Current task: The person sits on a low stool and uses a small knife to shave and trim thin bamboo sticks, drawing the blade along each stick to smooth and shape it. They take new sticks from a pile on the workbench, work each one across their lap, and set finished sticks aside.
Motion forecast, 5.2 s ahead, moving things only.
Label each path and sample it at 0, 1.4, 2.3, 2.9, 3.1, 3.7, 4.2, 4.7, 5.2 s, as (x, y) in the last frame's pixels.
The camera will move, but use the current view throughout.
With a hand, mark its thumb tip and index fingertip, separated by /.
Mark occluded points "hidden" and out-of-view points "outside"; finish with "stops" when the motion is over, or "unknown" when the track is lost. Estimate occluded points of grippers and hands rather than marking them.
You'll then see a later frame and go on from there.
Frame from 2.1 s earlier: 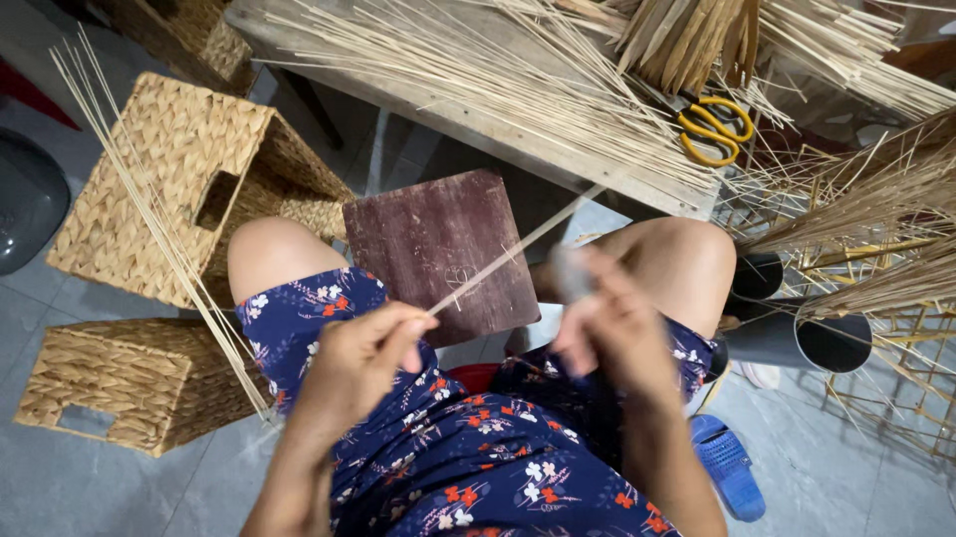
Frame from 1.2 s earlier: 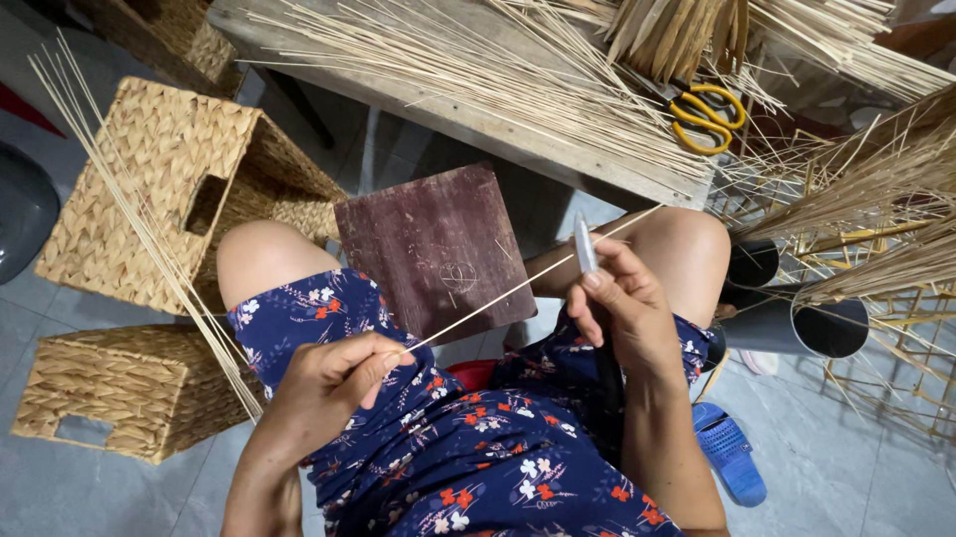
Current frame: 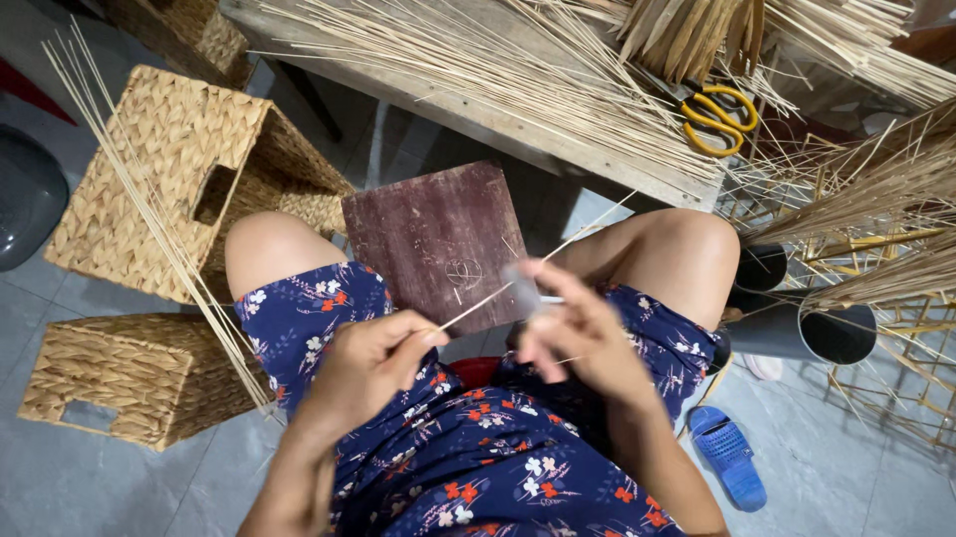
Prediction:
small knife with black handle: (550, 328) (622, 292) (563, 316) (535, 342) (534, 345) (536, 344) (534, 336) (538, 306) (533, 193)
thin bamboo stick: (438, 331) (123, 218) hidden hidden hidden hidden hidden hidden hidden
thin bamboo stick: hidden hidden hidden hidden hidden (408, 83) (390, 59) (436, 105) (452, 97)
left hand: (431, 338)/(442, 344) (145, 232)/(157, 239) (289, 106)/(289, 95) (461, 119)/(464, 115) (452, 118)/(448, 116) (452, 85)/(452, 84) (438, 55)/(430, 53) (455, 103)/(464, 101) (449, 98)/(452, 98)
right hand: (540, 324)/(529, 271) (618, 246)/(607, 229) (546, 284)/(541, 266) (512, 314)/(507, 294) (511, 316)/(504, 296) (511, 313)/(503, 298) (512, 307)/(506, 293) (522, 269)/(516, 248) (521, 151)/(538, 106)

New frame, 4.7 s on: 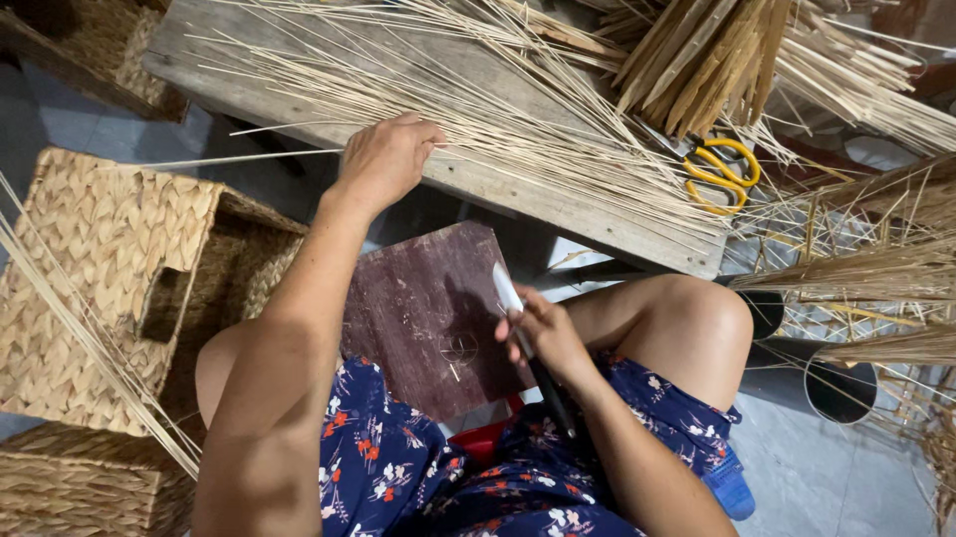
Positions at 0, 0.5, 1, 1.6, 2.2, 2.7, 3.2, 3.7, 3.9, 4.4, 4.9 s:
small knife with black handle: (532, 349) (519, 229) (529, 241) (524, 348) (558, 344) (666, 295) (577, 343) (522, 363) (524, 357) (496, 362) (490, 351)
thin bamboo stick: (411, 148) (430, 145) (387, 153) (489, 291) (432, 356) (373, 381) (356, 391) (456, 338) (486, 317) (465, 329) (464, 326)
left hand: (432, 145)/(441, 142) (427, 146)/(430, 144) (378, 161)/(387, 155) (451, 334)/(454, 323) (412, 375)/(419, 361) (299, 447)/(310, 426) (372, 382)/(383, 364) (476, 355)/(473, 360) (515, 382)/(504, 373) (499, 375)/(493, 372) (490, 366)/(483, 359)
right hand: (514, 313)/(504, 287) (504, 187)/(518, 136) (518, 194)/(506, 177) (500, 324)/(476, 281) (541, 313)/(517, 273) (682, 249)/(675, 213) (568, 305)/(555, 259) (521, 318)/(500, 304) (527, 308)/(515, 302) (586, 258)/(576, 266) (494, 334)/(471, 333)

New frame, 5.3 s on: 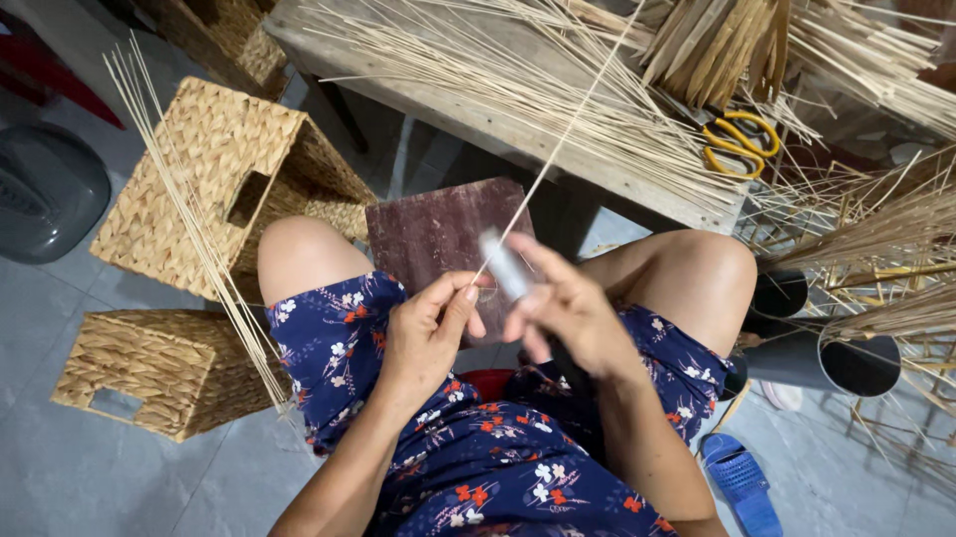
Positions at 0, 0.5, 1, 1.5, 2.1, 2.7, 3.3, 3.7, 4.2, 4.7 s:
small knife with black handle: (535, 313) (555, 298) (669, 274) (642, 301) (528, 319) (605, 285) (701, 279) (537, 323) (585, 292) (674, 282)
thin bamboo stick: (478, 276) (459, 310) (429, 302) (412, 298) (449, 318) (435, 321) (360, 342) (435, 311) (438, 311) (384, 313)
left hand: (473, 291)/(487, 281) (464, 311)/(479, 293) (392, 320)/(408, 305) (412, 308)/(421, 290) (450, 322)/(458, 314) (406, 338)/(416, 330) (346, 351)/(356, 342) (430, 318)/(441, 308) (413, 327)/(423, 319) (354, 330)/(367, 322)
right hand: (531, 296)/(518, 246) (545, 275)/(530, 249) (681, 242)/(680, 215) (634, 271)/(623, 263) (518, 306)/(501, 271) (602, 262)/(596, 226) (719, 234)/(727, 203) (531, 312)/(519, 258) (577, 266)/(571, 236) (687, 237)/(687, 214)

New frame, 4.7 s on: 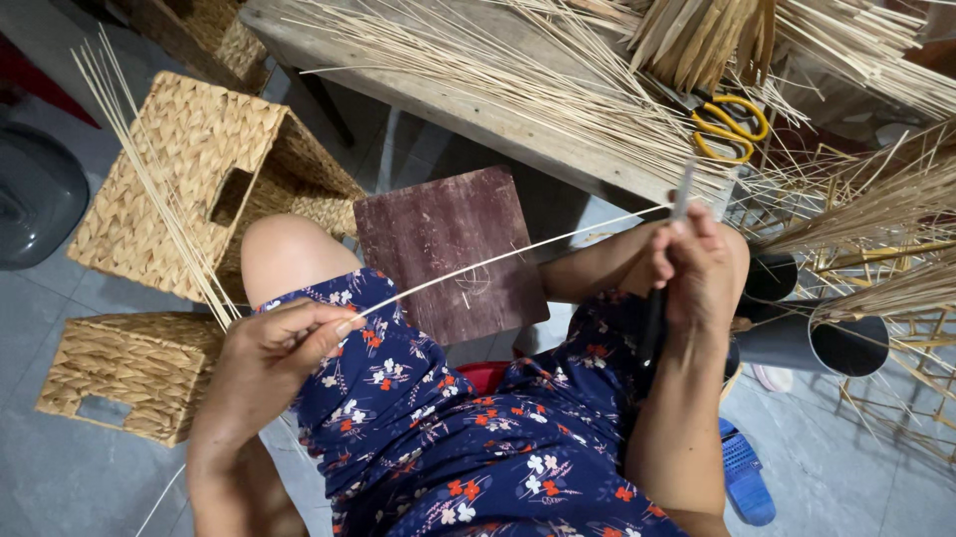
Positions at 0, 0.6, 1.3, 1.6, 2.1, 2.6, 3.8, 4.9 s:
small knife with black handle: (665, 268) (631, 267) (544, 296) (567, 290) (564, 293) (533, 309) (638, 276) (585, 277)
thin bamboo stick: (373, 309) (230, 192) (406, 222) (479, 262) (476, 293) (487, 290) (420, 314) (378, 339)
left hand: (343, 327)/(356, 318) (217, 193)/(235, 173) (451, 230)/(456, 222) (506, 290)/(518, 273) (480, 289)/(486, 277) (474, 304)/(480, 295) (320, 364)/(329, 344) (392, 336)/(397, 332)
right hand: (677, 223)/(676, 200) (636, 228)/(627, 205) (531, 283)/(521, 230) (557, 265)/(545, 225) (552, 273)/(541, 231) (522, 294)/(507, 264) (639, 242)/(628, 215) (579, 251)/(569, 228)

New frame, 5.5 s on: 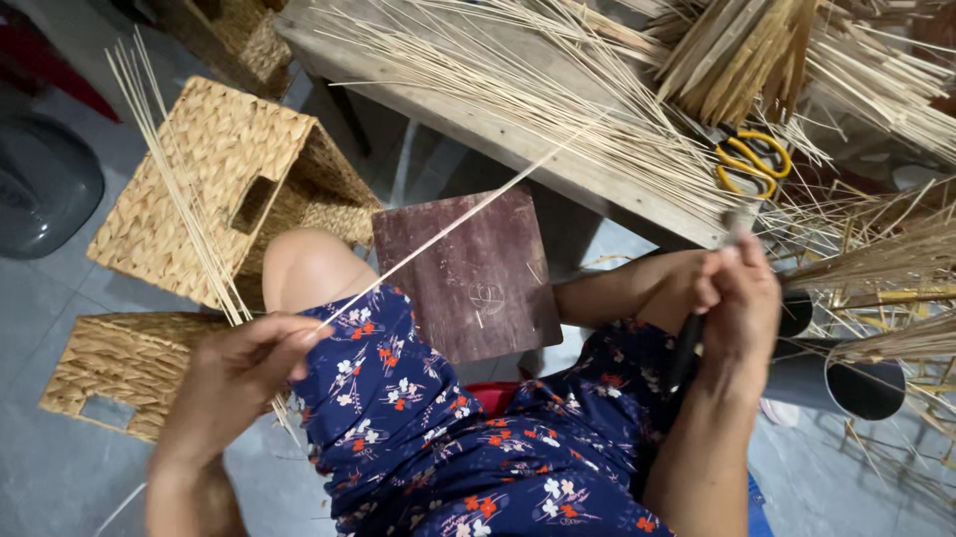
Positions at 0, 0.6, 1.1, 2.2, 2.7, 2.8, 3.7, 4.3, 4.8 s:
small knife with black handle: (710, 298) (625, 293) (675, 286) (597, 297) (572, 307) (569, 311) (552, 306) stops
thin bamboo stick: (341, 312) (359, 342) (154, 236) hidden hidden hidden hidden hidden hidden
left hand: (308, 338)/(322, 328) (375, 342)/(384, 343) (162, 233)/(162, 234) (481, 144)/(479, 140) (500, 110)/(500, 108) (509, 106)/(513, 105) (524, 100)/(533, 97) (560, 113)/(573, 105) (560, 62)/(572, 57)
right hand: (724, 247)/(719, 227) (625, 260)/(620, 236) (685, 242)/(682, 223) (587, 264)/(577, 255) (560, 283)/(552, 277) (559, 284)/(550, 277) (539, 280)/(530, 274) (543, 281)/(533, 274) (544, 270)/(534, 262)

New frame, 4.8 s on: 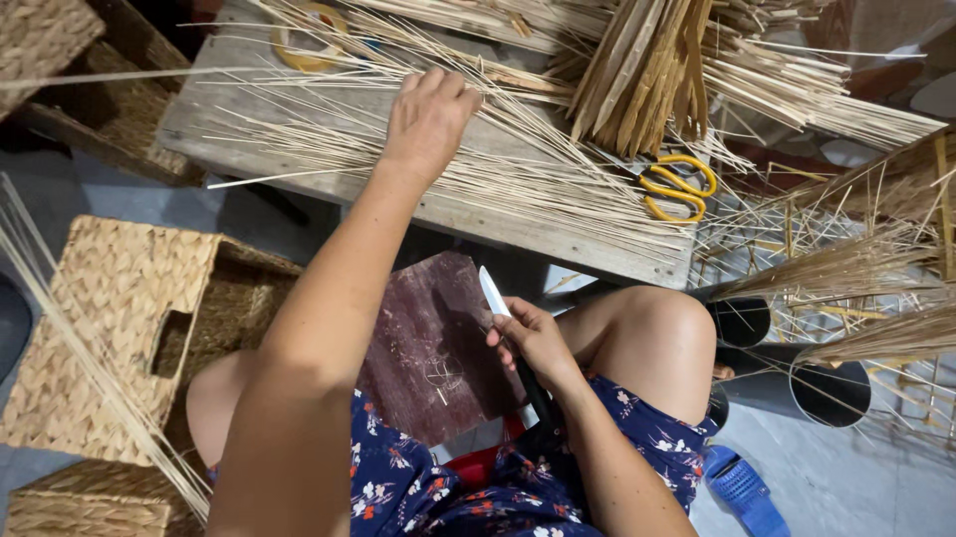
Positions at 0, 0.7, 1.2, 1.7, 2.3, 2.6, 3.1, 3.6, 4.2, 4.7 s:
small knife with black handle: (514, 343) (516, 338) (527, 351) (531, 348) (604, 325) (494, 393) (571, 342) (600, 338) (515, 382) (627, 329)
thin bamboo stick: (381, 70) (427, 62) (452, 267) (451, 363) (382, 383) (440, 375) (434, 390) (400, 384) (440, 380) (407, 399)
left hand: (462, 112)/(474, 104) (455, 92)/(474, 86) (456, 254)/(448, 261) (440, 373)/(441, 374) (365, 407)/(370, 404) (428, 391)/(430, 392) (412, 408)/(418, 405) (385, 404)/(392, 399) (430, 390)/(431, 391) (392, 412)/(395, 412)
right hand: (497, 316)/(487, 307) (497, 313)/(487, 307) (515, 327)/(499, 305) (519, 324)/(508, 297) (610, 282)/(601, 255) (488, 378)/(468, 336) (564, 310)/(553, 284) (602, 299)/(596, 266) (500, 363)/(483, 329) (634, 282)/(630, 253)

